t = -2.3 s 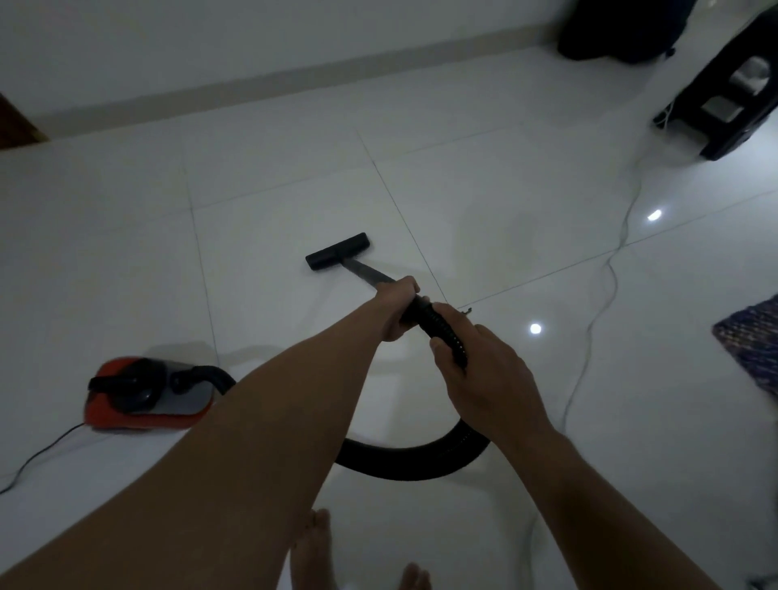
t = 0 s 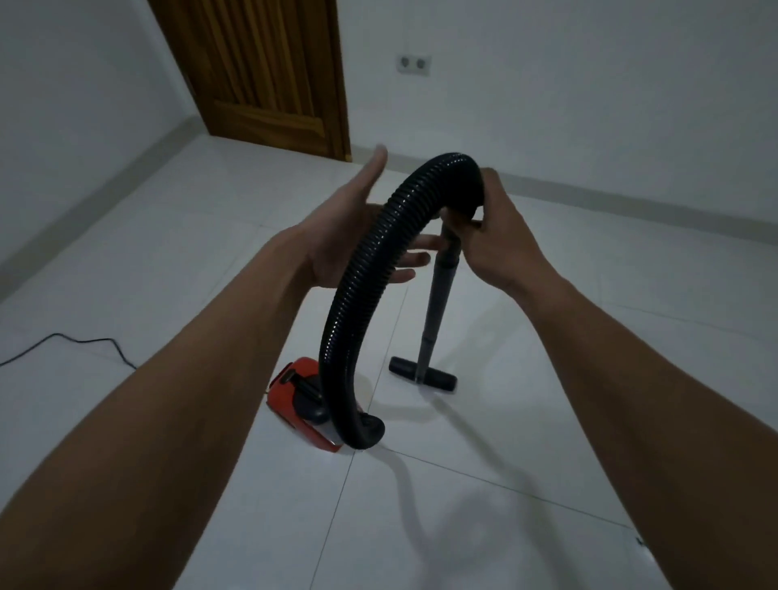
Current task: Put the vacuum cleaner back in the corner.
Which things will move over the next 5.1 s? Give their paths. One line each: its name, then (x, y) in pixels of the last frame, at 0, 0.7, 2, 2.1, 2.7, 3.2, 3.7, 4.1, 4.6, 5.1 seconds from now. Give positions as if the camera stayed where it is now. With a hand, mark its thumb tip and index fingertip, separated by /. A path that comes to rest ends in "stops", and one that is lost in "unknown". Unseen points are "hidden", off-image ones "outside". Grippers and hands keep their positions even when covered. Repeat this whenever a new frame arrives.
red and black vacuum cleaner with hose and wand: (310, 404) (339, 393) (301, 311) (307, 308) (313, 342) (317, 393) (318, 414) (317, 424) (316, 422) (312, 419)
left hand: (392, 152)/(440, 227) (388, 141)/(392, 148) (336, 44)/(335, 59) (343, 45)/(342, 51) (356, 81)/(345, 79) (341, 155)/(335, 170) (351, 245)/(322, 216) (343, 280)/(324, 250) (307, 361)/(313, 347) (304, 394)/(284, 377)
right hand: (449, 203)/(454, 175) (414, 230)/(408, 207) (382, 158)/(389, 124) (373, 155)/(390, 128) (341, 217)/(400, 156) (337, 245)/(394, 183) (342, 282)/(384, 227) (344, 293)/(369, 258) (333, 293)/(359, 257) (322, 292)/(349, 257)

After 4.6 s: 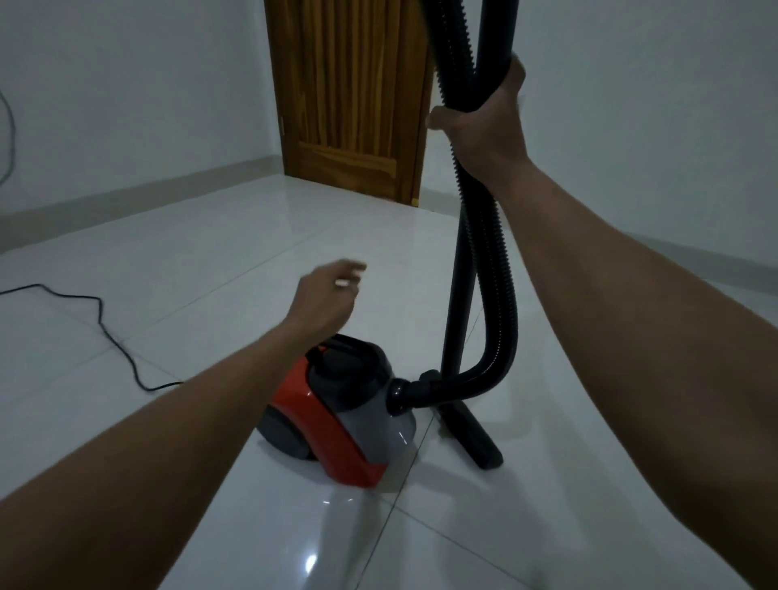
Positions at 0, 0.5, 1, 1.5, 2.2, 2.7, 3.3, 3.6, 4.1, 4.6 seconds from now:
left hand: (353, 286)/(366, 270) (327, 370)/(298, 350) (334, 355)/(308, 349) (332, 351)/(298, 329) (317, 347)/(300, 355) (314, 347)/(305, 356) (316, 348)/(306, 347) (316, 349)/(305, 346) (346, 353)/(344, 341) (345, 351)/(339, 349)
right hand: (440, 120)/(497, 64) (422, 115)/(479, 66) (412, 116)/(443, 92) (418, 122)/(445, 100) (424, 125)/(439, 120) (432, 125)/(447, 129) (428, 119)/(457, 109) (425, 119)/(459, 99) (432, 114)/(480, 84) (444, 125)/(494, 93)

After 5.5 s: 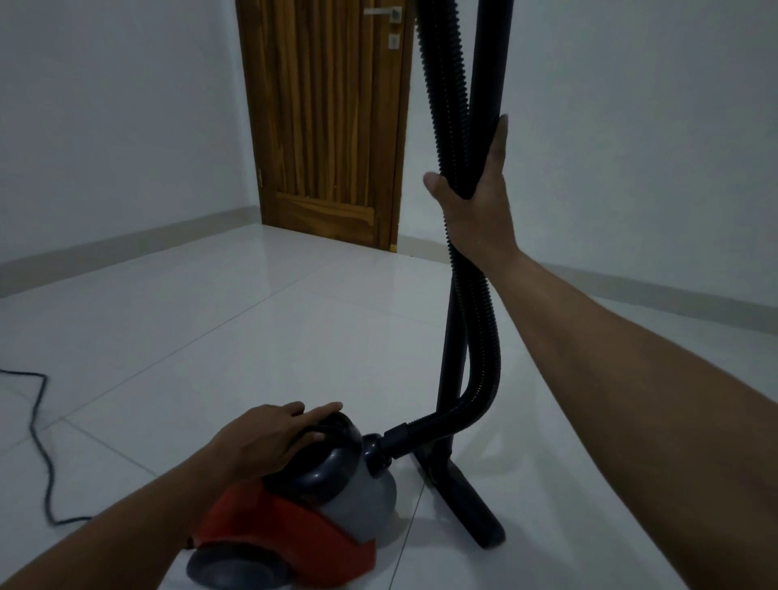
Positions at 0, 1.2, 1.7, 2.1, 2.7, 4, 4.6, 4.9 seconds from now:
red and black vacuum cleaner with hose and wand: (299, 501) (227, 455) (122, 206) outside outside (168, 90) (196, 133) (208, 156)
left hand: (318, 435)/(342, 394) (256, 361)/(266, 328) (177, 173)/(196, 177) (130, 2)/(142, 9) outside (177, 104)/(178, 105) (202, 143)/(202, 145) (212, 161)/(212, 159)
right hand: (428, 170)/(503, 121) (379, 58)/(446, 1) outside outside outside (223, 16)/(249, 12) (232, 72)/(252, 67) (237, 91)/(254, 84)

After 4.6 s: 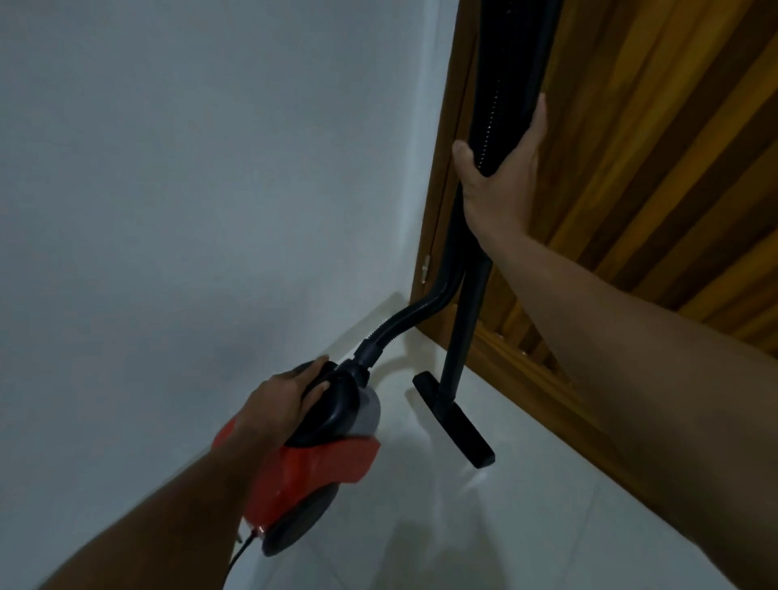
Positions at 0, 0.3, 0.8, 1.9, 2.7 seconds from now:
red and black vacuum cleaner with hose and wand: (309, 448) (336, 388) (355, 384) (356, 375) (357, 378)
left hand: (325, 379)/(325, 352) (344, 337)/(343, 316) (354, 336)/(351, 315) (356, 342)/(354, 321) (361, 341)/(358, 317)
right hand: (460, 140)/(543, 105) (445, 155)/(506, 125) (431, 183)/(484, 162) (404, 195)/(446, 174) (390, 217)/(441, 177)

